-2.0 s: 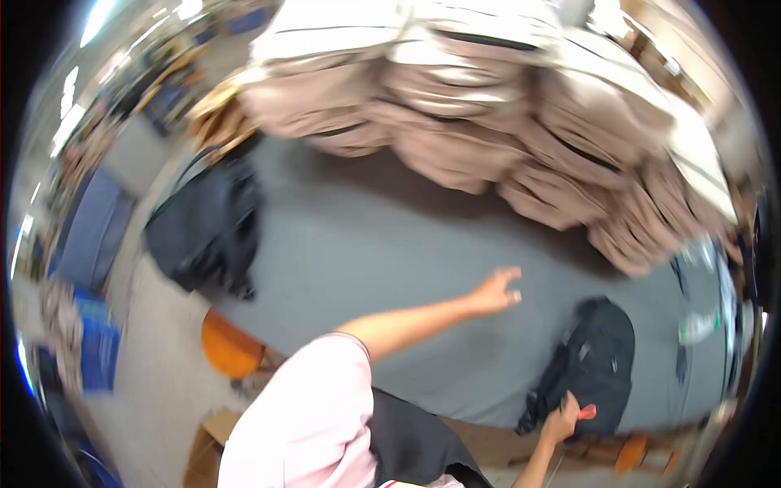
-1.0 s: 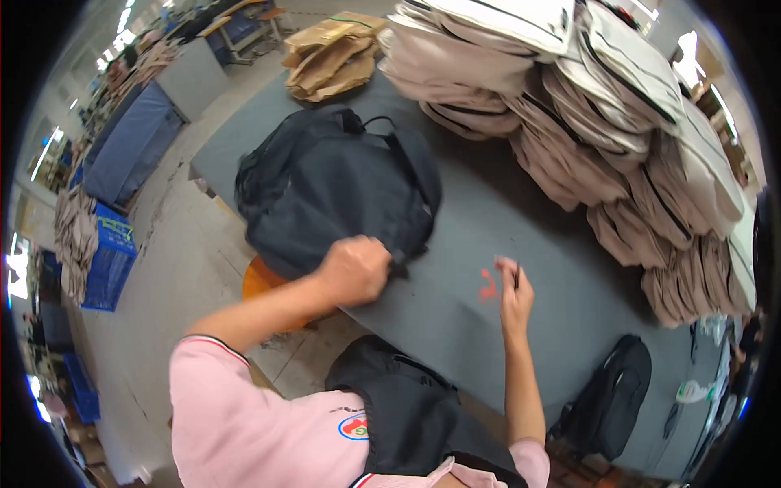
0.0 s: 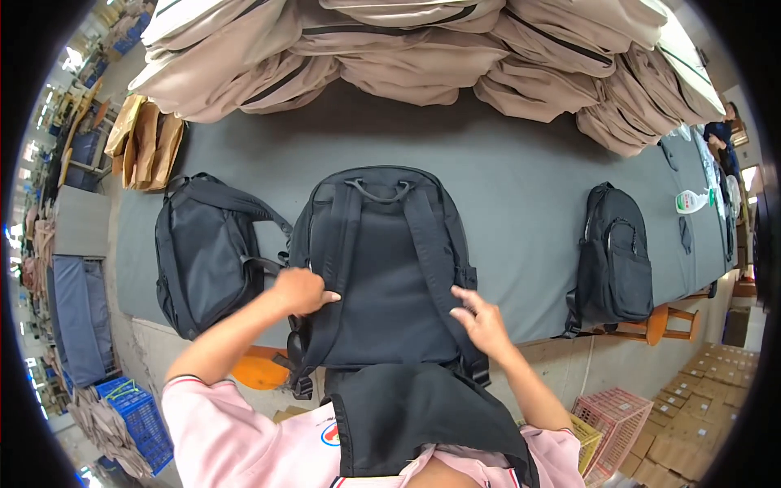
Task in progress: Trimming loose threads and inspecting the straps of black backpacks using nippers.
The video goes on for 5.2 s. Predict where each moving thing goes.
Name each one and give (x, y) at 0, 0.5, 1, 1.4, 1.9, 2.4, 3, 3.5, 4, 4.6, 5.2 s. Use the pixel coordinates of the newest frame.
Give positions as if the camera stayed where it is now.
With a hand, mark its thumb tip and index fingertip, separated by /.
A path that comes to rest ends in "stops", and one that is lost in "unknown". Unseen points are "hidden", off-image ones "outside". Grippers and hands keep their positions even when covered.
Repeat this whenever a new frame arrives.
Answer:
black backpack: (384, 274) (390, 266) (386, 254) (387, 251) (384, 251) (375, 250) (376, 260) (380, 259) stops
thread nippers with orange cord: (477, 220) (456, 204) (434, 187) (426, 186) (438, 173) (421, 164) (423, 185) (407, 186) (418, 185) (423, 186) (423, 180)
left hand: (341, 290)/(311, 289) (408, 194)/(403, 180) (395, 178)/(399, 176) (396, 182)/(400, 179) (400, 189)/(398, 178) (385, 146)/(392, 147) (405, 154)/(404, 154) (404, 160)/(403, 157) (406, 163)/(403, 159) stops
right hand: (454, 312)/(457, 288) (450, 318)/(451, 297) (425, 190)/(437, 179) (417, 190)/(425, 178) (425, 179)/(431, 169) (402, 174)/(403, 172) (417, 190)/(424, 171) (414, 197)/(416, 177) (423, 195)/(422, 177) (429, 196)/(430, 181) (431, 192)/(429, 176)

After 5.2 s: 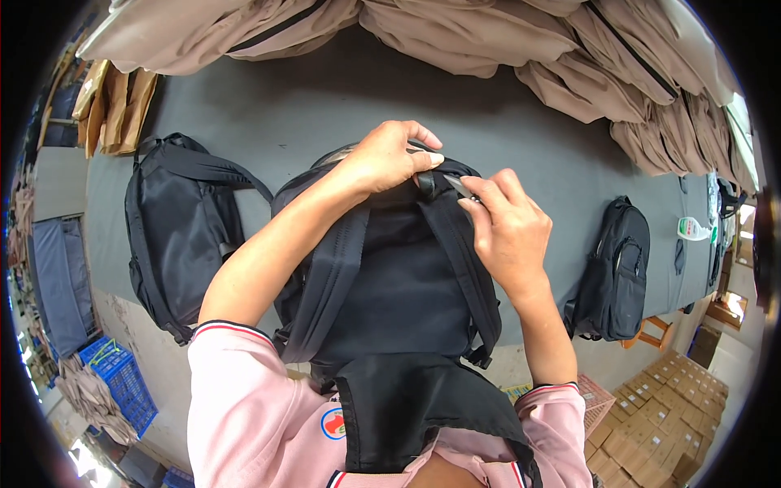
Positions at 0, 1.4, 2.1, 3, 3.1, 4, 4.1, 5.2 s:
black backpack: (390, 266) (378, 255) (389, 257) (420, 276) (418, 271) (398, 257) (391, 259) (391, 252)
thread nippers with orange cord: (461, 189) (399, 108) (430, 132) (384, 150) (395, 140) (392, 168) (424, 187) (501, 236)
left hand: (441, 161)/(435, 152) (375, 147)/(371, 130) (392, 152)/(396, 148) (366, 161)/(371, 150) (373, 154)/(376, 145) (380, 146)/(380, 120) (379, 151)/(377, 117) (338, 214)/(349, 215)
right hand: (467, 205)/(471, 187) (392, 123)/(398, 113) (423, 141)/(429, 118) (389, 157)/(394, 145) (396, 148)/(406, 135) (377, 178)/(385, 177) (398, 195)/(407, 183) (479, 231)/(484, 233)

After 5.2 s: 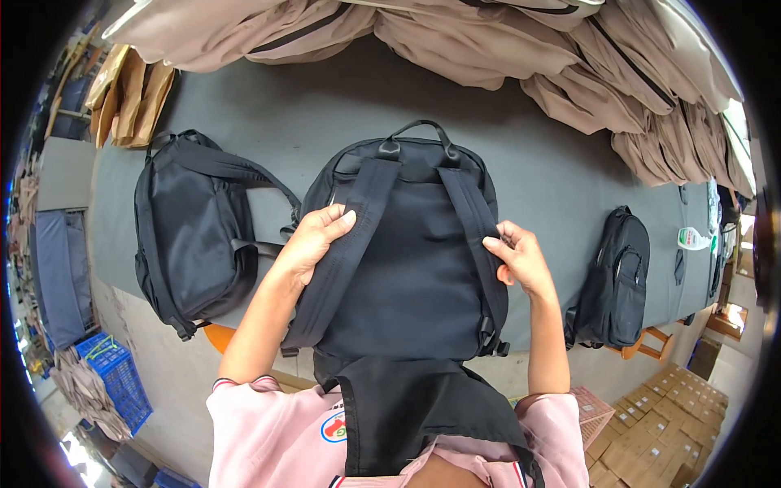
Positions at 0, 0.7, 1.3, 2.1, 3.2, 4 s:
black backpack: (403, 254) (414, 250) (433, 247) (478, 273) (473, 279) (458, 245)
thread nippers with orange cord: (506, 242) (476, 247) (470, 253) (514, 278) (540, 274) (549, 180)
left hand: (354, 216)/(363, 217) (366, 158)/(360, 143) (348, 173)/(354, 163) (421, 201)/(422, 198) (465, 228)/(463, 208) (453, 126)/(444, 140)
right hand: (486, 236)/(490, 238) (457, 235)/(466, 239) (453, 243)/(455, 247) (514, 273)/(500, 264) (530, 277)/(523, 270) (538, 174)/(528, 179)

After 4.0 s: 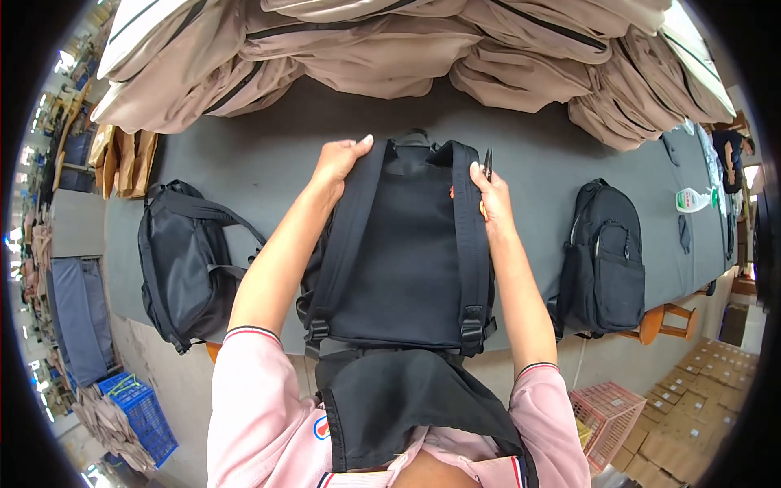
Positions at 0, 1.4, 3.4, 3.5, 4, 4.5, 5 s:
black backpack: (403, 250) (388, 252) (443, 260) (439, 261) (451, 286) (400, 301) (395, 288)
thread nippers with orange cord: (488, 167) (444, 167) (382, 225) (377, 227) (427, 254) (402, 310) (412, 319)
left hand: (374, 140)/(370, 154) (346, 144)/(356, 151) (365, 285)/(363, 264) (360, 281)/(360, 263) (415, 321)/(387, 281) (394, 358)/(378, 310) (393, 338)/(373, 299)
right hand: (473, 164)/(467, 172) (449, 167)/(446, 149) (369, 233)/(366, 227) (367, 235)/(362, 231) (405, 263)/(392, 267) (382, 315)/(383, 307) (408, 326)/(417, 312)

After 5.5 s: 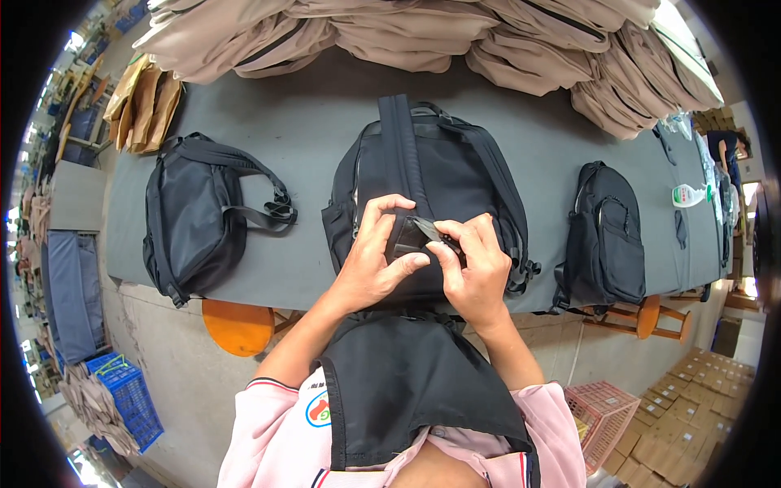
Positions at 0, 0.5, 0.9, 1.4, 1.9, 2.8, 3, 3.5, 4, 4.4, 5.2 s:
black backpack: (430, 205) (428, 207) (428, 208) (428, 212) (437, 206) (460, 217) (453, 216) (466, 219) (479, 230) (439, 218) (434, 212)
thread nippers with orange cord: (439, 237) (442, 240) (440, 245) (442, 250) (452, 248) (421, 230) (376, 216) (381, 198) (428, 223) (444, 233) (433, 241)
left hand: (431, 262)/(412, 226) (433, 265)/(410, 228) (433, 270)/(414, 235) (435, 273)/(411, 240) (435, 267)/(419, 231) (337, 214)/(350, 216) (359, 245)/(360, 264) (387, 256)/(388, 232) (408, 238)/(407, 203) (408, 253)/(407, 211) (406, 256)/(407, 218)
right hand: (437, 241)/(445, 228) (442, 245)/(451, 233) (440, 249)/(448, 237) (441, 256)/(450, 244) (454, 257)/(462, 245) (411, 233)/(417, 219) (371, 221)/(362, 218) (378, 198)/(384, 198) (408, 212)/(417, 205) (430, 241)/(440, 220) (429, 245)/(437, 229)

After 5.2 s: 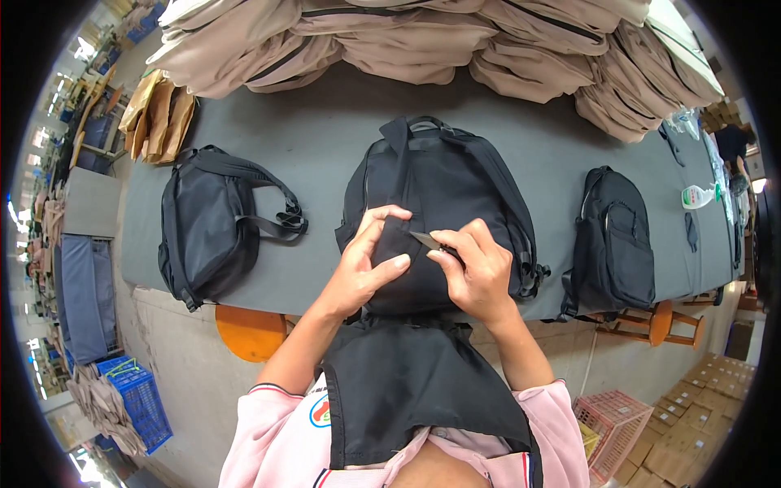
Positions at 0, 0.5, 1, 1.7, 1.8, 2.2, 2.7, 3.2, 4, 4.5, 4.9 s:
black backpack: (437, 217) (430, 218) (425, 220) (425, 218) (418, 219) (414, 220) (412, 217) stops
thread nippers with orange cord: (436, 245) (428, 216) (415, 235) (401, 269) (404, 272) (428, 257) (392, 202) (425, 241) (411, 247) (420, 230) (432, 232)
left hand: (409, 259)/(411, 223) (354, 208)/(384, 200) (383, 197)/(394, 183) (319, 273)/(353, 273) (314, 260)/(331, 257) (271, 169)/(299, 167) (396, 255)/(409, 258) (370, 238)/(385, 235) (380, 243)/(393, 242) (388, 245)/(395, 226) (390, 241)/(398, 236)
right hand: (432, 249)/(440, 234) (406, 219)/(411, 225) (396, 239)/(390, 230) (397, 277)/(402, 261) (401, 278)/(403, 264) (413, 258)/(413, 255) (379, 212)/(382, 213) (418, 244)/(424, 229) (416, 252)/(419, 241) (409, 231)/(416, 221) (419, 236)/(429, 216)

